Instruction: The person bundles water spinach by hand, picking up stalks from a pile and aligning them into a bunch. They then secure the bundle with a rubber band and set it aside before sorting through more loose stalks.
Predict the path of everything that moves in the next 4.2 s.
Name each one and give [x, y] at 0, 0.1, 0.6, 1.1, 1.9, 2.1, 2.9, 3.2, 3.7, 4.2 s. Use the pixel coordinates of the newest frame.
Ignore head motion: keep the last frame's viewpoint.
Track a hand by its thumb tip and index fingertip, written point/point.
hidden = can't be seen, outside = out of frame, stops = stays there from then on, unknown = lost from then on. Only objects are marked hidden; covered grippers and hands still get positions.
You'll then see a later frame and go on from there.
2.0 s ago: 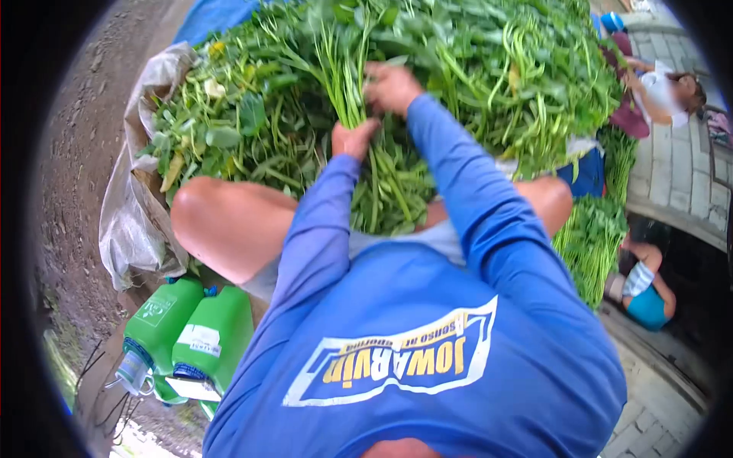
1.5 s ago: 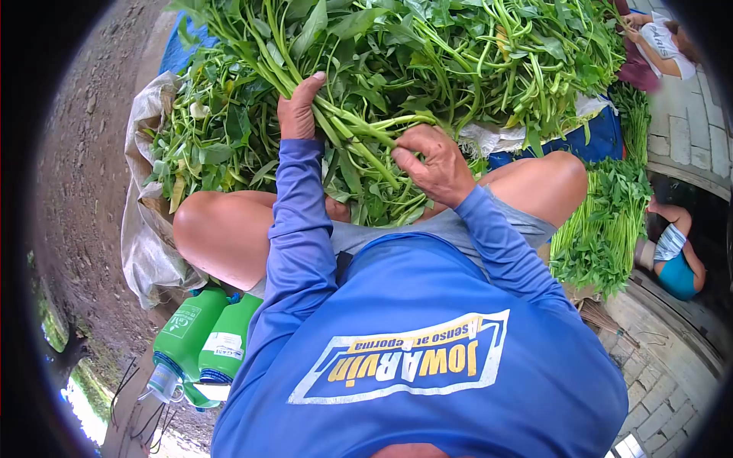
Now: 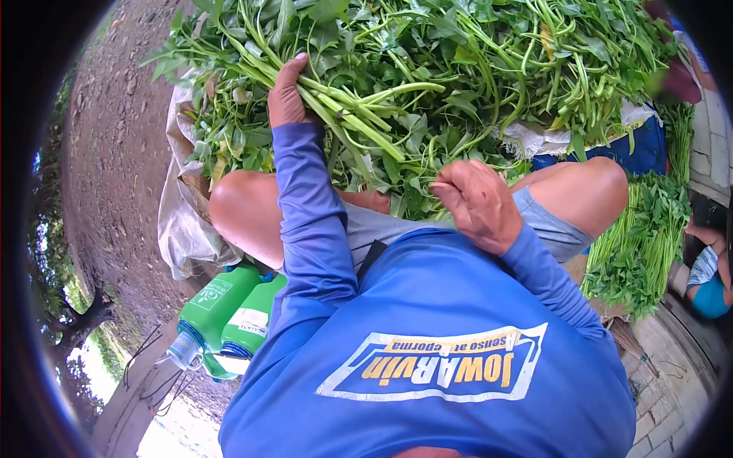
bunch of water spinach: [281, 78] [287, 77] [275, 78] [308, 74] [341, 82] [348, 84] [375, 99] [368, 94] [346, 81] [343, 77]
water spinach stalk: hidden hidden hidden [481, 67] [500, 102] [520, 65] hidden hidden hidden hidden
water spinach stalk: hidden hidden hidden hidden hidden hidden hidden hidden [456, 18] outside
left hand: [301, 57]/[309, 55] [309, 58]/[314, 57] [292, 59]/[294, 64] [328, 58]/[331, 62] [366, 79]/[370, 83] [372, 84]/[372, 90] [391, 94]/[386, 100] [390, 94]/[389, 98] [374, 82]/[372, 85] [374, 81]/[371, 83]
right hand: [438, 191]/[445, 185] [406, 178]/[415, 168] [438, 193]/[444, 180] [498, 99]/[506, 97] [524, 124]/[509, 118] [544, 123]/[529, 104] [413, 126]/[416, 125] [403, 122]/[401, 116] [471, 50]/[473, 47] [457, 28]/[454, 27]

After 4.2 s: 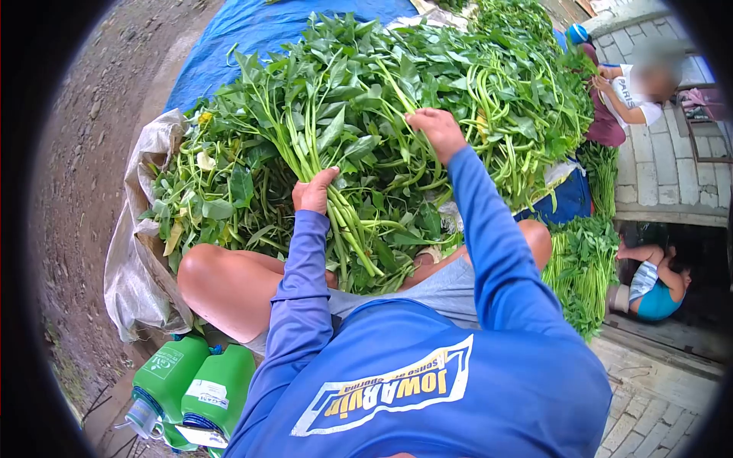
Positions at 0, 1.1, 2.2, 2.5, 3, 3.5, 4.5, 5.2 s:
bunch of water spinach: [307, 163] [339, 177] [315, 159] [313, 158] [320, 165] [323, 166] [340, 181] [303, 159]
water spinach stalk: hidden hidden [455, 114] [479, 108] [480, 106] [500, 79] hidden hidden
left hand: [335, 170]/[331, 170] [362, 182]/[360, 186] [333, 164]/[333, 170] [329, 161]/[333, 164] [334, 168]/[337, 170] [339, 167]/[343, 171] [363, 188]/[351, 188] [326, 157]/[327, 157]
right hand: [410, 122]/[406, 120] [363, 204]/[364, 204] [485, 137]/[487, 117] [515, 125]/[517, 116] [515, 124]/[515, 124] [546, 148]/[537, 125] [368, 217]/[374, 225] [404, 224]/[417, 224]

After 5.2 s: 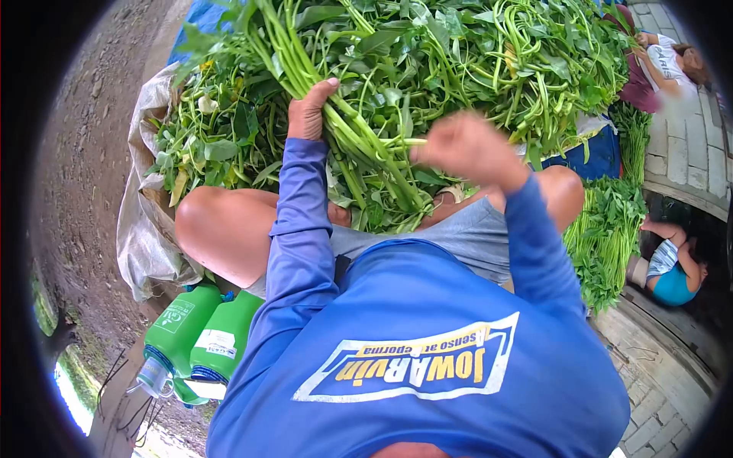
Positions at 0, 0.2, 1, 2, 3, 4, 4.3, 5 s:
bunch of water spinach: [306, 86] [309, 85] [246, 77] [259, 79] [338, 98] [360, 106] [300, 97] [301, 82]
water spinach stalk: hidden hidden hidden [456, 93] outside hidden hidden hidden
left hand: [332, 82]/[334, 82] [330, 78]/[332, 81] [265, 71]/[276, 67] [271, 69]/[275, 71] [359, 101]/[364, 106] [385, 124]/[384, 122] [325, 96]/[332, 98] [319, 89]/[328, 89]
right hand: [420, 153]/[436, 154] [405, 181]/[402, 180] [418, 219]/[420, 209] [480, 126]/[485, 126] [486, 33]/[488, 19] [364, 56]/[367, 61] [338, 19]/[337, 21] [429, 96]/[432, 99]

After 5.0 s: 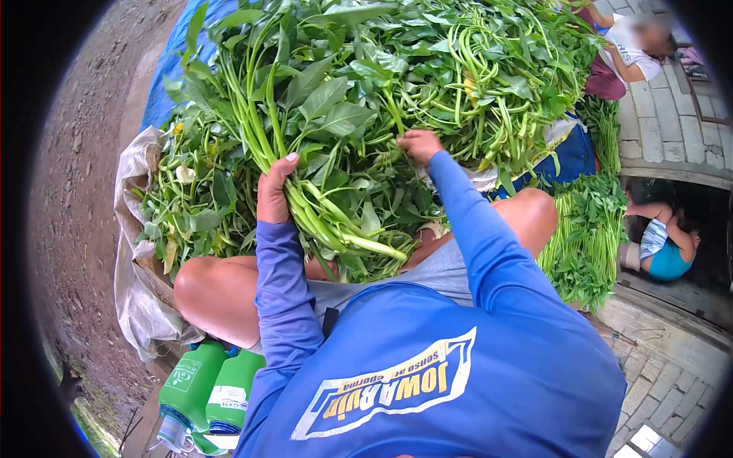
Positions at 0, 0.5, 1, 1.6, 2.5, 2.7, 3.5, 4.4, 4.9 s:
bunch of water spinach: [269, 155] [300, 150] [333, 159] [329, 163] [286, 157] [267, 154] [216, 157] [207, 171] [213, 151]
water spinach stalk: [393, 109] [490, 56] hidden hidden hidden hidden hidden hidden hidden
water spinach stalk: hidden hidden hidden hidden hidden hidden [361, 111] [344, 92] [343, 44]
left hand: [287, 159]/[296, 157] [317, 155]/[328, 158] [347, 164]/[358, 162] [348, 169]/[353, 169] [312, 165]/[315, 148] [292, 155]/[299, 147] [237, 153]/[247, 140] [226, 161]/[229, 158] [233, 141]/[225, 135]
right hand: [395, 139]/[398, 141] [525, 112]/[500, 94] [362, 168]/[359, 171] [348, 193]/[348, 180] [393, 226]/[395, 216] [417, 253]/[420, 249] [415, 246]/[402, 235] [363, 127]/[358, 130] [374, 70]/[375, 75]

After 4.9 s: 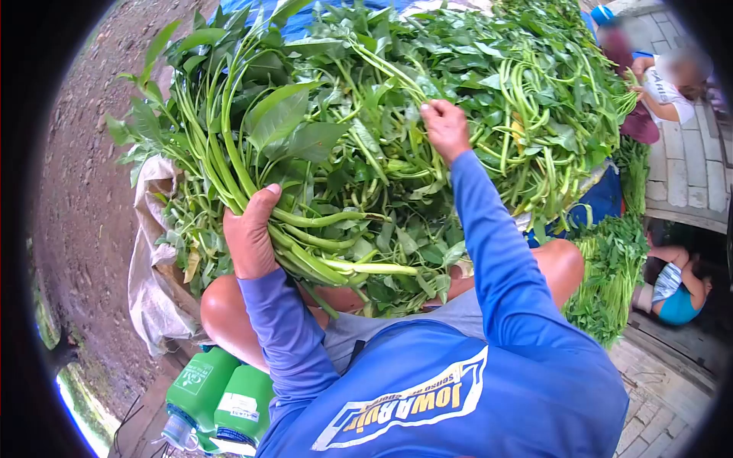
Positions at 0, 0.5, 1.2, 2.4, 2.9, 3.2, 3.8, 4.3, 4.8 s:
bunch of water spinach: [246, 192] [290, 198] [349, 197] [376, 208] [358, 203] [356, 206] [312, 198] [330, 189] [350, 193]
water spinach stalk: [395, 76] [498, 123] [580, 130] hidden hidden hidden hidden hidden hidden
water spinach stalk: hidden hidden hidden hidden hidden hidden [444, 155] [486, 154] [533, 163]
left hand: [270, 185]/[260, 173] [316, 199]/[316, 200] [379, 206]/[374, 203] [397, 214]/[394, 209] [378, 203]/[379, 200] [378, 206]/[375, 201] [335, 192]/[334, 190] [346, 192]/[351, 194] [367, 199]/[377, 200]
right hand: [424, 105]/[424, 110] [531, 136]/[524, 140] [575, 177]/[576, 161] [438, 226]/[436, 225] [453, 277]/[452, 272] [459, 267]/[455, 267] [455, 200]/[464, 197] [519, 184]/[503, 196] [554, 195]/[542, 187]

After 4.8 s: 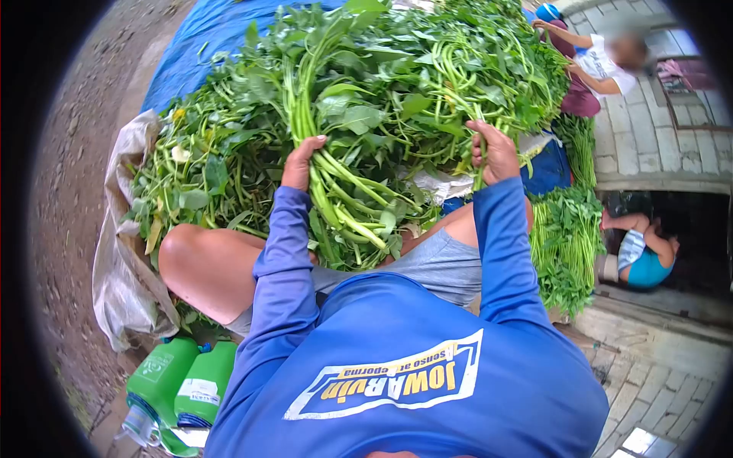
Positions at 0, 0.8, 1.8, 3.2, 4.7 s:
bunch of water spinach: [304, 135] [332, 160] [297, 133] [290, 84] [579, 177]
left hand: [317, 138]/[326, 143] [343, 161]/[345, 163] [319, 131]/[312, 128] [315, 77]/[306, 69] [595, 139]/[591, 126]
right hand: [481, 123]/[470, 122] [362, 196]/[357, 193] [365, 199]/[360, 199] [350, 208]/[336, 203] [524, 164]/[532, 153]

